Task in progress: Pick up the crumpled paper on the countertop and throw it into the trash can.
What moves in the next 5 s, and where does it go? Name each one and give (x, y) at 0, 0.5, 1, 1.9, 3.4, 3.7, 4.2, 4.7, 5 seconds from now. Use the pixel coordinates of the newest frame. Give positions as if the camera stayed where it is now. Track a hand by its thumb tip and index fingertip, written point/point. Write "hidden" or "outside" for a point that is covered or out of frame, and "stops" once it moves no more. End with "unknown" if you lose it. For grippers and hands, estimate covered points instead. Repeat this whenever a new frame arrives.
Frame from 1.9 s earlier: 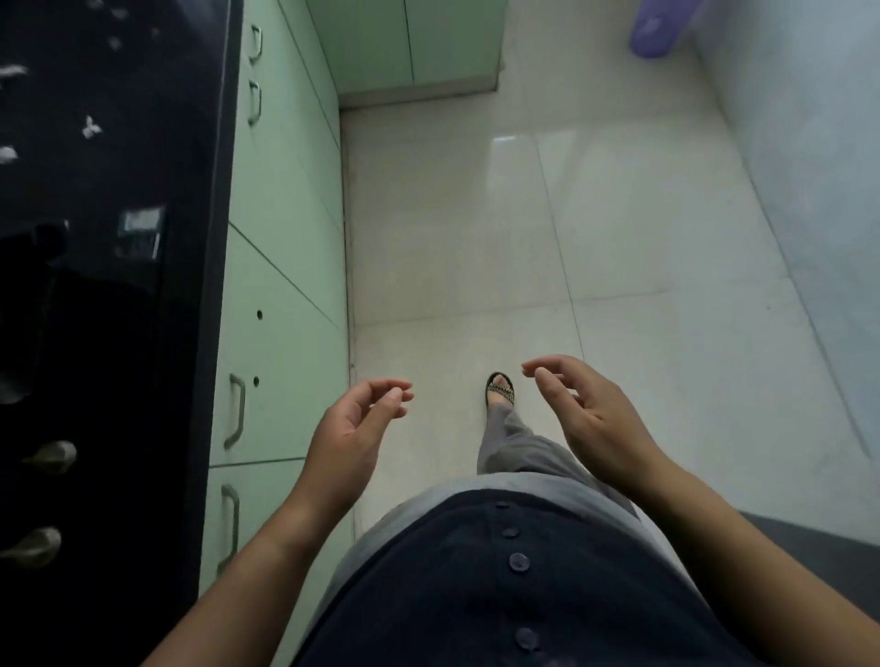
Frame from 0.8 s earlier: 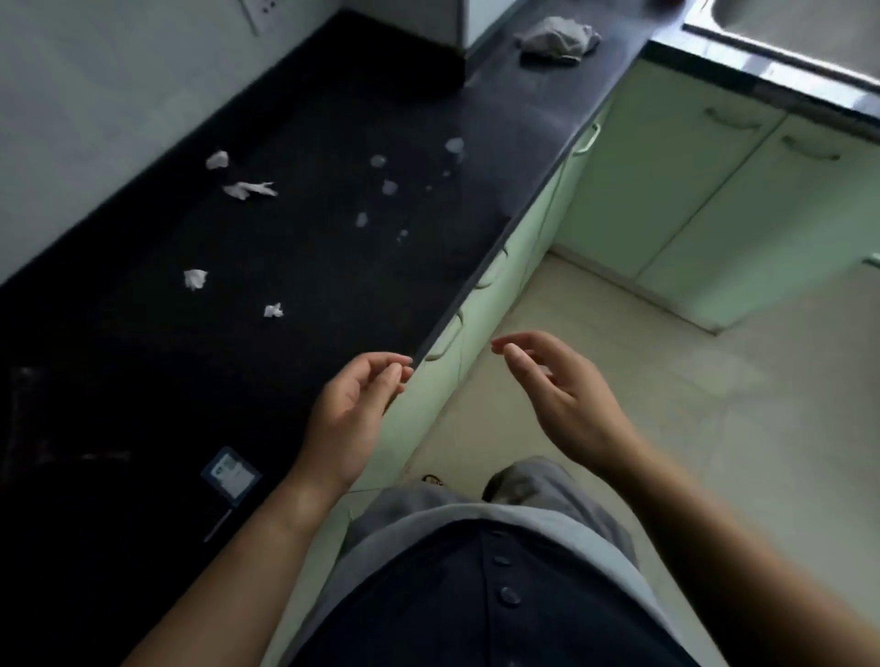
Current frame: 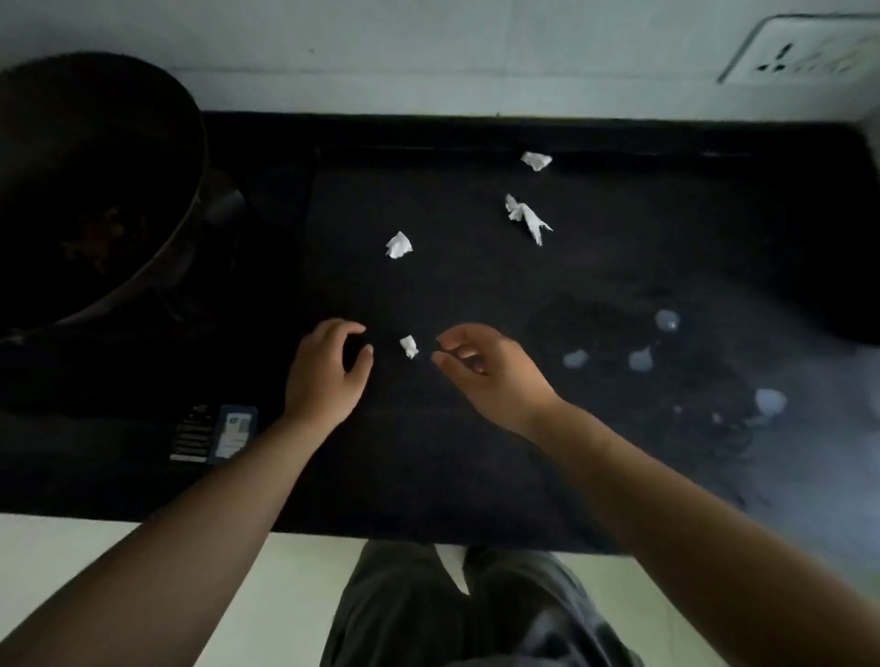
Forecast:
small crumpled white paper: (408, 347) (406, 336) (406, 274) (513, 197) (531, 170) (532, 200) (533, 256) (566, 593) outside
crumpled white paper ball: (399, 246) (399, 246) (399, 246) (516, 197) hidden hidden hidden hidden hidden
left hand: (366, 348)/(361, 331) (358, 341)/(353, 311) (359, 323)/(353, 292) (452, 240)/(446, 213) (461, 237)/(459, 210) (462, 237)/(460, 209) (462, 242)/(459, 216) (403, 457)/(428, 430) (455, 647)/(490, 622)
right hand: (434, 356)/(436, 343) (412, 329)/(397, 329) (418, 270)/(410, 273) (521, 192)/(522, 178) (519, 176)/(532, 148) (512, 176)/(511, 171) (534, 224)/(525, 232) (505, 487)/(478, 536) outside

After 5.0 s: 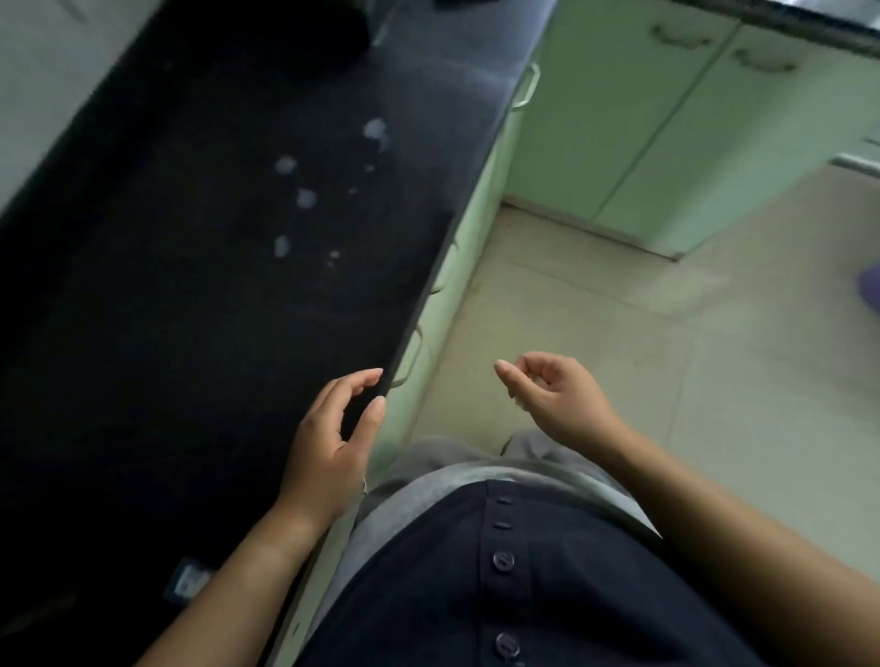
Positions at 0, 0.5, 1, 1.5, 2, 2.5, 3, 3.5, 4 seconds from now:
small crumpled white paper: (602, 375) outside outside outside outside outside outside outside outside
left hand: (379, 401)/(388, 374) outside outside outside outside outside outside outside outside
right hand: (494, 363)/(515, 400) outside outside outside outside outside outside outside outside

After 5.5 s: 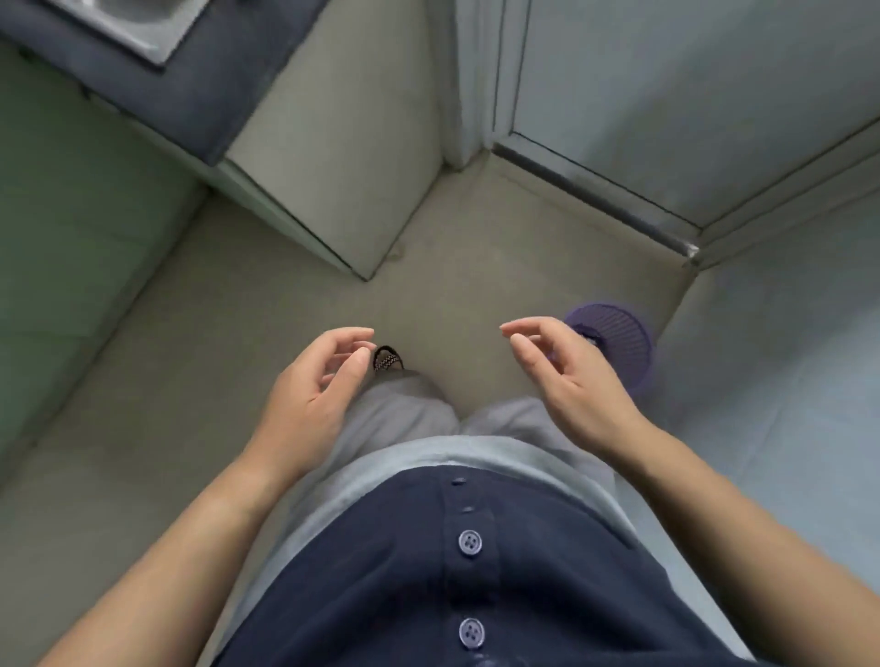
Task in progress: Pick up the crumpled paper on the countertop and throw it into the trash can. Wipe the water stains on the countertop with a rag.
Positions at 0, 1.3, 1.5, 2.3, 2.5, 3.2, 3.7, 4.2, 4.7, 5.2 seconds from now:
left hand: (364, 353)/(380, 336) outside outside outside outside outside outside outside outside outside
right hand: (510, 341)/(497, 337) outside outside outside outside outside outside outside outside outside

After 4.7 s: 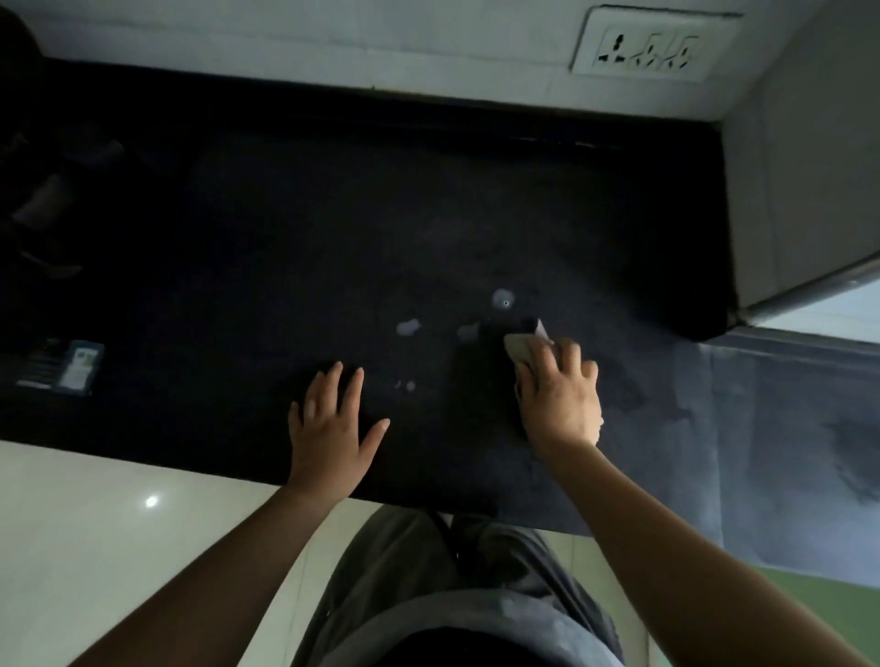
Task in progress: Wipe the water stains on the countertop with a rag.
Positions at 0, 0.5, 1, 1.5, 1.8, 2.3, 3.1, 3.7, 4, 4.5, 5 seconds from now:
gray cloth rag: (532, 355) (524, 355) (530, 342) (483, 292) (519, 296) (504, 322) (383, 312) (317, 324) (439, 347) (373, 380) (314, 372)
left hand: (384, 421)/(357, 372) (386, 419)/(357, 373) (388, 418)/(362, 377) (388, 419)/(362, 378) (389, 417)/(362, 376) (387, 417)/(361, 375) (259, 345)/(266, 308) (258, 346)/(266, 309) (258, 346)/(267, 309) (244, 392)/(256, 354) (245, 393)/(257, 354)
right hand: (522, 364)/(533, 337) (512, 373)/(523, 343) (524, 362)/(532, 333) (478, 305)/(485, 278) (514, 307)/(521, 280) (500, 333)/(506, 305) (366, 323)/(382, 301) (300, 341)/(315, 316) (417, 357)/(439, 336) (360, 397)/(376, 371) (299, 387)/(314, 360)

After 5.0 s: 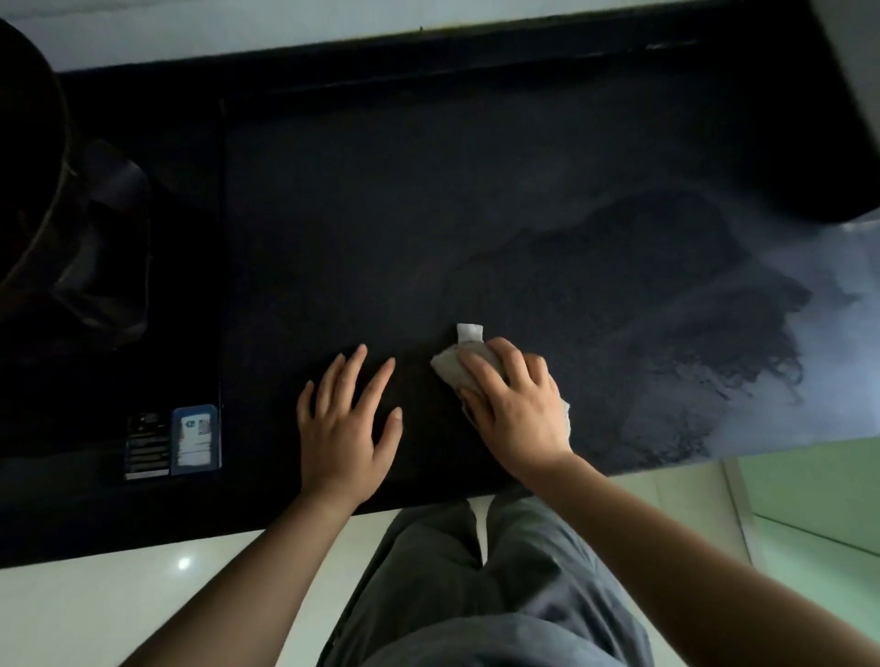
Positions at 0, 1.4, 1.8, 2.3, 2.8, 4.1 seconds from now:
gray cloth rag: (466, 364) (669, 348) (628, 340) (679, 353) (869, 473) outside
left hand: (394, 410)/(387, 365) (518, 455)/(463, 424) (520, 454)/(464, 424) (512, 468)/(464, 421) (652, 457)/(615, 403) outside
right hand: (463, 385)/(465, 351) (675, 370)/(670, 335) (629, 366)/(628, 328) (678, 362)/(679, 325) (873, 470)/(879, 437) outside

